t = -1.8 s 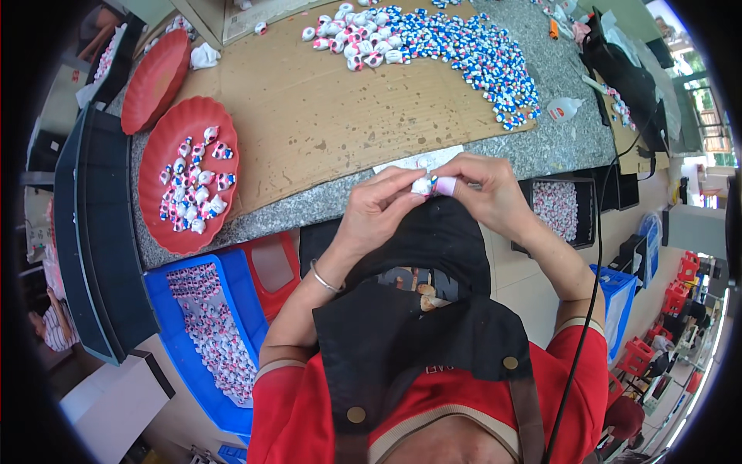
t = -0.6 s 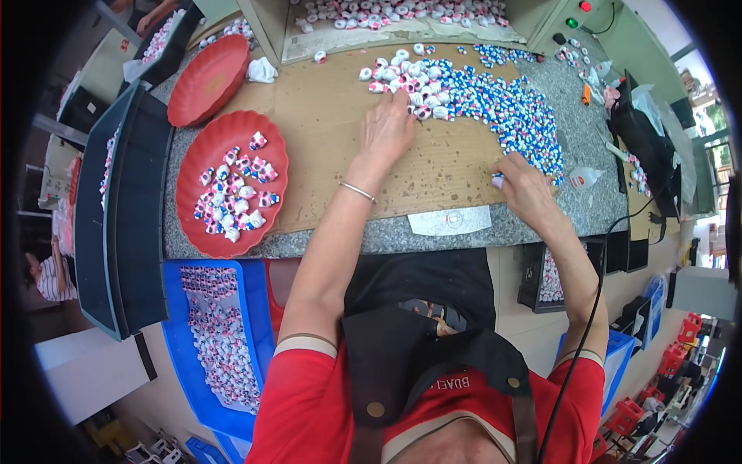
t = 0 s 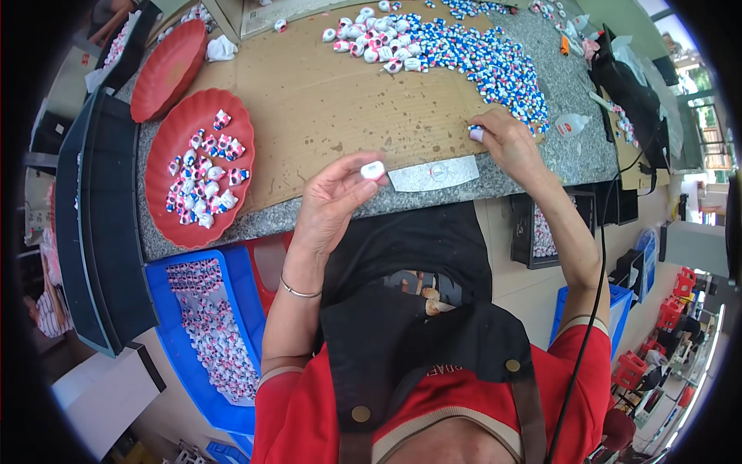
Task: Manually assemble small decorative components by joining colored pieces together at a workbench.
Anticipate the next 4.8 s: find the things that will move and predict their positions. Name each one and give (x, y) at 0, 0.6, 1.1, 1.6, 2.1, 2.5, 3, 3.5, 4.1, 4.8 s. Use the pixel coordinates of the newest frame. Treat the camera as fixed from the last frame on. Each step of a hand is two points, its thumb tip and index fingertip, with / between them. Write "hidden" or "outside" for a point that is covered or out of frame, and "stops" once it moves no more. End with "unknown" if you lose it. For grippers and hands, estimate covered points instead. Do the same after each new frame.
white and pink toy piece: (372, 171) (386, 178) (430, 194) (317, 152) hidden hidden hidden hidden hidden hidden
small blue and white toy piece: (473, 128) (437, 173) (443, 194) (329, 144) hidden hidden hidden hidden hidden hidden
white and pink toy piece: hidden hidden hidden hidden hidden hidden (378, 166) (381, 177) (432, 189) (256, 161)
small blue and white toy piece: hidden hidden hidden hidden hidden hidden (471, 119) (460, 146) (443, 186) (267, 152)
left hand: (372, 183)/(376, 157) (391, 190)/(386, 167) (429, 202)/(440, 184) (323, 162)/(327, 145) (235, 133)/(222, 114) (340, 54)/(339, 41) (371, 166)/(380, 149) (386, 187)/(384, 156) (431, 199)/(433, 176) (270, 168)/(271, 152)
right hand: (477, 136)/(474, 126) (456, 180)/(450, 174) (454, 193)/(442, 182) (489, 153)/(490, 140) (507, 127)/(501, 121) (485, 140)/(480, 131) (480, 122)/(475, 114) (457, 181)/(451, 176) (452, 188)/(443, 183) (487, 122)/(482, 111)

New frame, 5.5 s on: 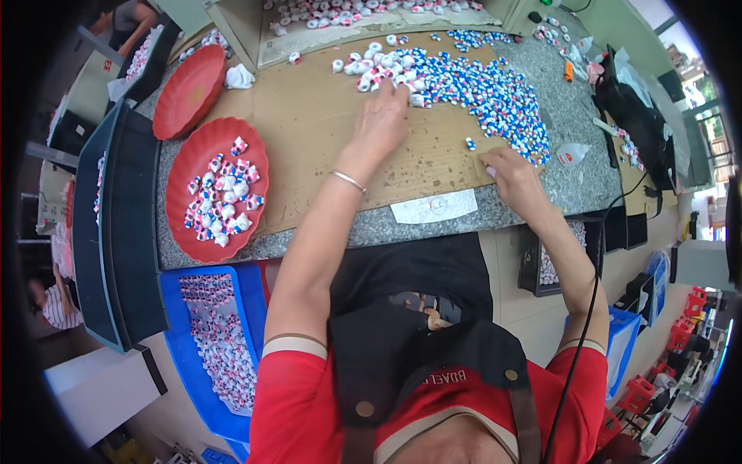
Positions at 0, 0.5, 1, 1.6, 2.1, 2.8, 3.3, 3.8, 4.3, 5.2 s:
white and pink toy piece: hidden (371, 202) (380, 216) (436, 224) (395, 209) hidden hidden hidden hidden hidden
small blue and white toy piece: hidden hidden hidden (447, 219) (409, 207) hidden hidden hidden hidden hidden
white and pink toy piece: hidden (357, 105) (357, 105) (357, 105) (357, 105) (360, 104) (371, 203) (396, 210) (432, 222) hidden
small blue and white toy piece: (470, 144) (470, 144) (470, 144) (470, 144) (470, 144) hidden hidden (438, 206) (441, 223) hidden
left hand: (393, 111)/(401, 97) (376, 213)/(376, 187) (382, 228)/(381, 199) (435, 230)/(437, 212) (391, 213)/(399, 201) (364, 114)/(360, 103) (374, 216)/(375, 187) (400, 220)/(397, 198) (430, 230)/(441, 213) (323, 135)/(320, 119)
right hand: (492, 170)/(485, 159) (483, 160)/(480, 152) (453, 215)/(445, 208) (453, 221)/(446, 211) (433, 202)/(427, 192) (480, 162)/(473, 153) (464, 207)/(455, 198) (453, 213)/(449, 207) (449, 222)/(440, 213) (493, 141)/(489, 132)

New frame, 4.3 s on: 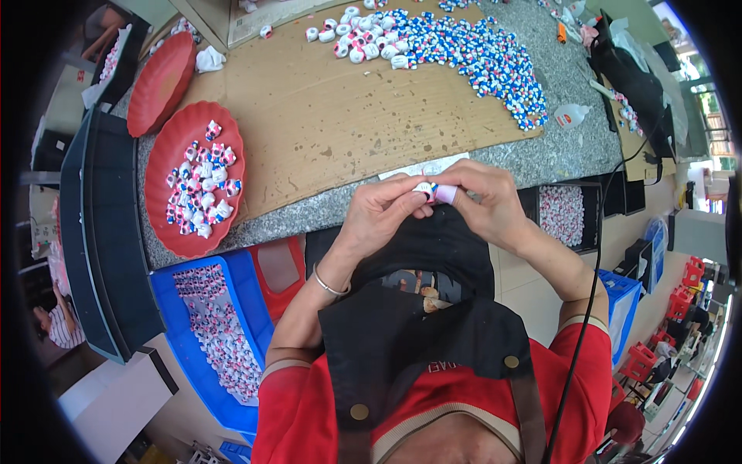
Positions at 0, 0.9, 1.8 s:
left hand: (422, 200)/(432, 180) (297, 107)/(292, 90) (371, 176)/(370, 151)
right hand: (442, 189)/(431, 180) (484, 101)/(479, 92) (484, 117)/(483, 112)

